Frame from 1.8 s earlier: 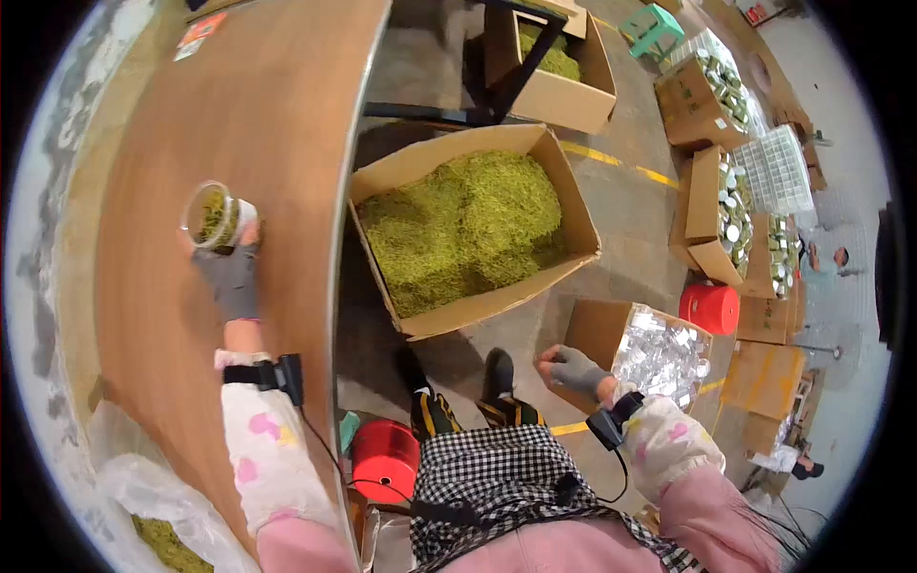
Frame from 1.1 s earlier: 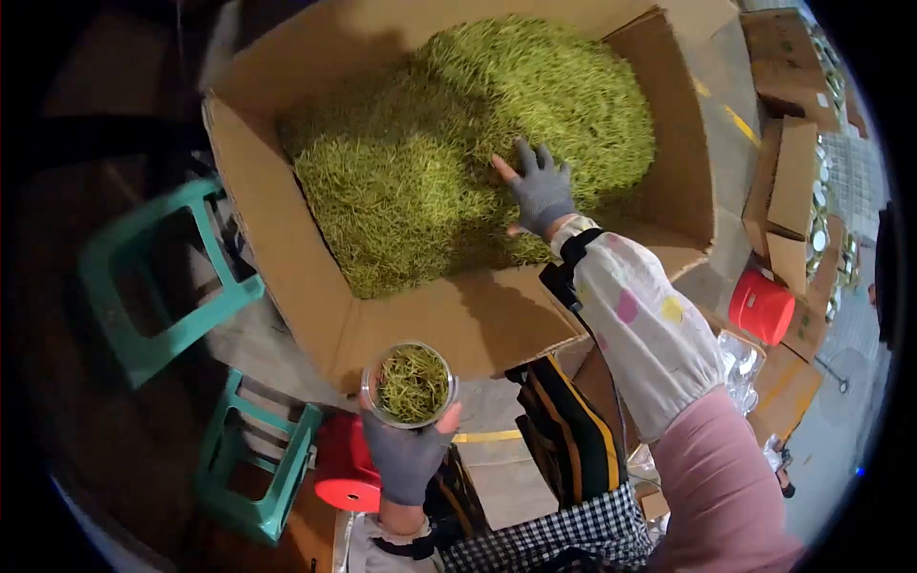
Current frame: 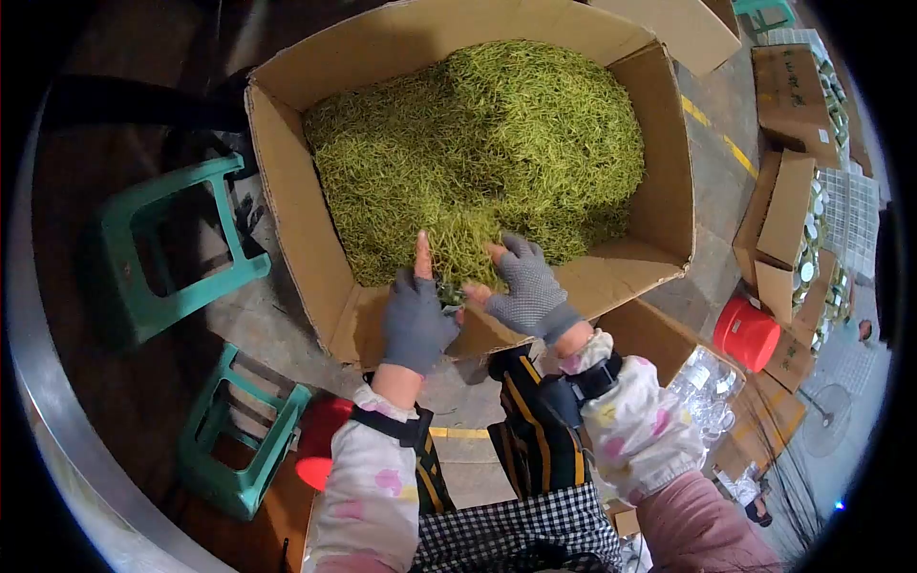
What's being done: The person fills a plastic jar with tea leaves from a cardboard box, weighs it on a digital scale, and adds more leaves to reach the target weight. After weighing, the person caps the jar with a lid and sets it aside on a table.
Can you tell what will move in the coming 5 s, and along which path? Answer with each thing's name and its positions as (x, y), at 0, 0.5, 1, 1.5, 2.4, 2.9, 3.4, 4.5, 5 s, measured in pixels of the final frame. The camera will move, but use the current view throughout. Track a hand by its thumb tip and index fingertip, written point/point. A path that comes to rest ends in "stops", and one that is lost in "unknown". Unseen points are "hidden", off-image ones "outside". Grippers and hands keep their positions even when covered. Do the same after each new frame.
clear plastic jar of tea leaves: (453, 286) (434, 299) (432, 314) (371, 540) hidden hidden hidden hidden hidden
left hand: (458, 309)/(418, 230) (432, 323)/(430, 257) (450, 333)/(415, 278) (399, 569)/(279, 426) unknown
right hand: (477, 282)/(489, 243) (454, 302)/(455, 293) (455, 300)/(464, 277) (593, 335)/(563, 272) unknown

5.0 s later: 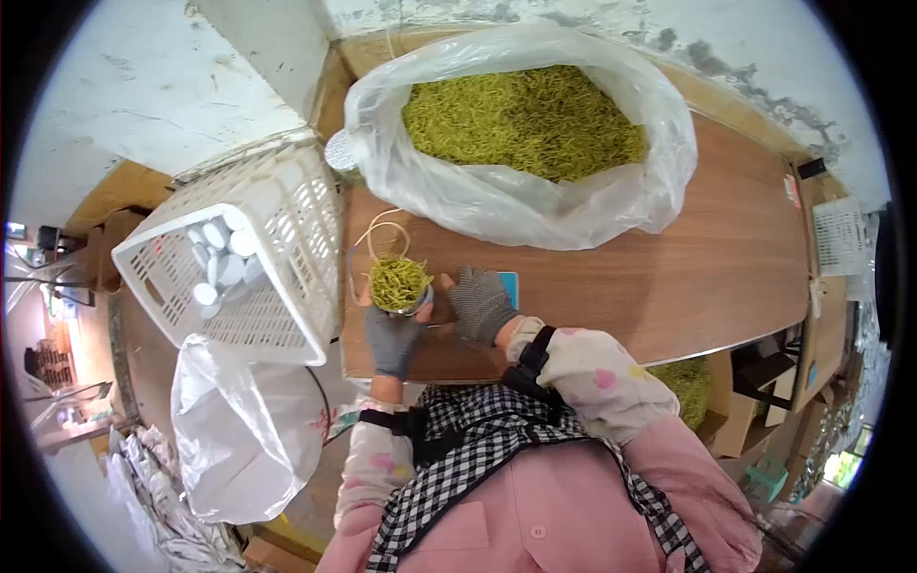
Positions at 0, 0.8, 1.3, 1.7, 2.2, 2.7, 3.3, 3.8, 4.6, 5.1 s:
clear plastic jar of tea leaves: (400, 286) (453, 292) (452, 294) (516, 304) (520, 298) stops
left hand: (437, 297)/(397, 268) (478, 303)/(429, 274) (480, 308)/(434, 274) (527, 327)/(495, 276) (447, 354)/(421, 322) (483, 332)/(476, 306) (502, 329)/(483, 286) (518, 309)/(514, 281) (431, 291)/(411, 250) (368, 543)/(232, 492)
right hand: (451, 317)/(454, 276) (563, 317)/(567, 301) (543, 322)/(548, 311) (552, 329)/(556, 316) (590, 336)/(591, 332) (615, 327)/(619, 313) (558, 325)/(559, 298) (547, 294)/(549, 285) (593, 241)/(590, 225) unknown

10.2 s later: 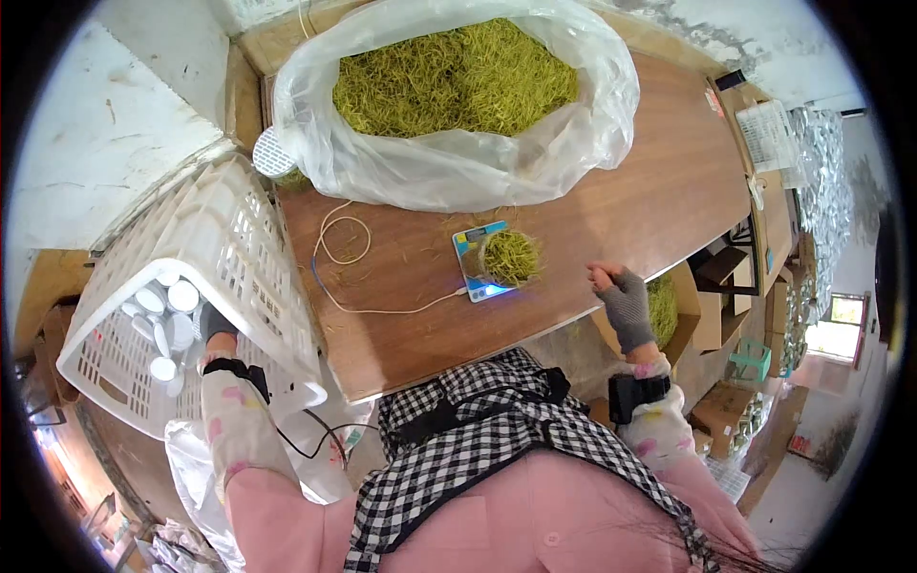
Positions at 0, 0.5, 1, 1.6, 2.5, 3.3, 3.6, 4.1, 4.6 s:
round silver jar lid: hidden (161, 377) (342, 392) (372, 337) (397, 340) (403, 312) (542, 218) (553, 230) (520, 225)
left hand: (234, 295)/(230, 293) (168, 379)/(158, 377) (331, 406)/(313, 398) (352, 349)/(334, 339) (371, 348)/(361, 336) (378, 320)/(372, 309) (499, 226)/(494, 204) (534, 281)/(482, 217) (523, 252)/(508, 227)
right hand: (597, 269)/(591, 264) (586, 227)/(583, 213) (510, 118)/(515, 106) (557, 124)/(564, 121) (543, 242)/(542, 235) (546, 153)/(558, 90) (529, 292)/(541, 145) (551, 195)/(536, 200) (521, 224)/(508, 195)

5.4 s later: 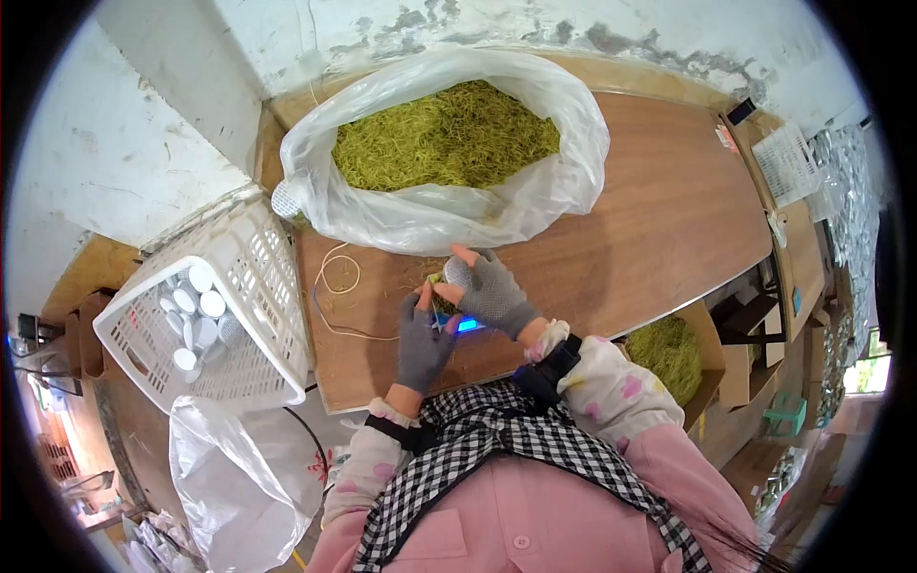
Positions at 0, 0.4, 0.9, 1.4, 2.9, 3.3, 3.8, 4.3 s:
clear plastic jar of tea leaves: (447, 297) (437, 309) (387, 315) (387, 336) hidden hidden hidden hidden
round silver jar lid: (460, 274) (443, 292) (423, 282) (430, 301) hidden hidden hidden hidden
left hand: (461, 318)/(426, 277) (446, 321)/(420, 285) (345, 329)/(355, 296) (355, 348)/(345, 317) (436, 396)/(414, 370) (639, 482)/(634, 472) (695, 466)/(688, 456) (676, 464)/(676, 458)
right hand: (442, 285)/(459, 245) (436, 313)/(421, 274) (420, 278)/(403, 231) (417, 278)/(390, 274) (591, 426)/(580, 423) (624, 537)/(620, 531) (606, 558)/(605, 554) (642, 514)/(635, 509)

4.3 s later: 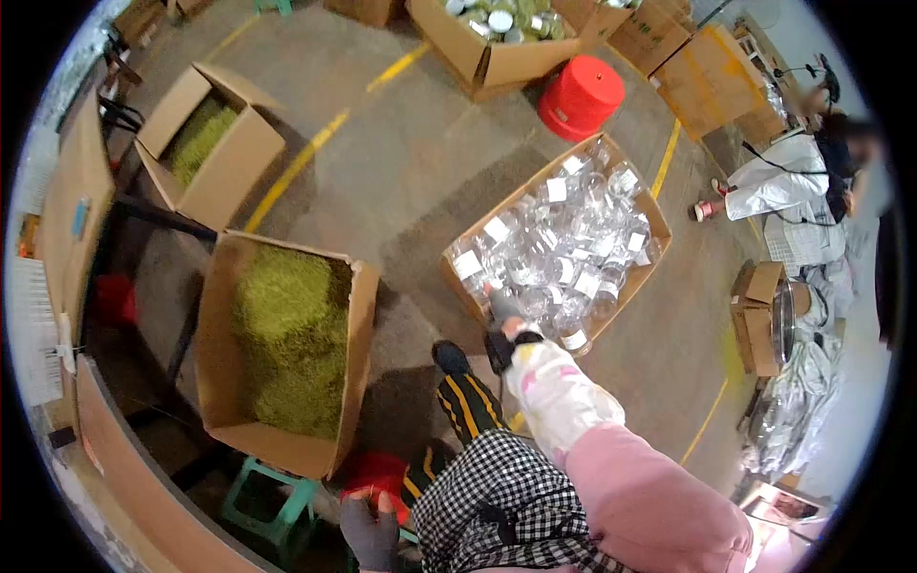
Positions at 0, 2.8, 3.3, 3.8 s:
left hand: (385, 494)/(374, 495) outside/(422, 555) unknown
right hand: (487, 279)/(485, 301) (410, 568)/(413, 539) unknown

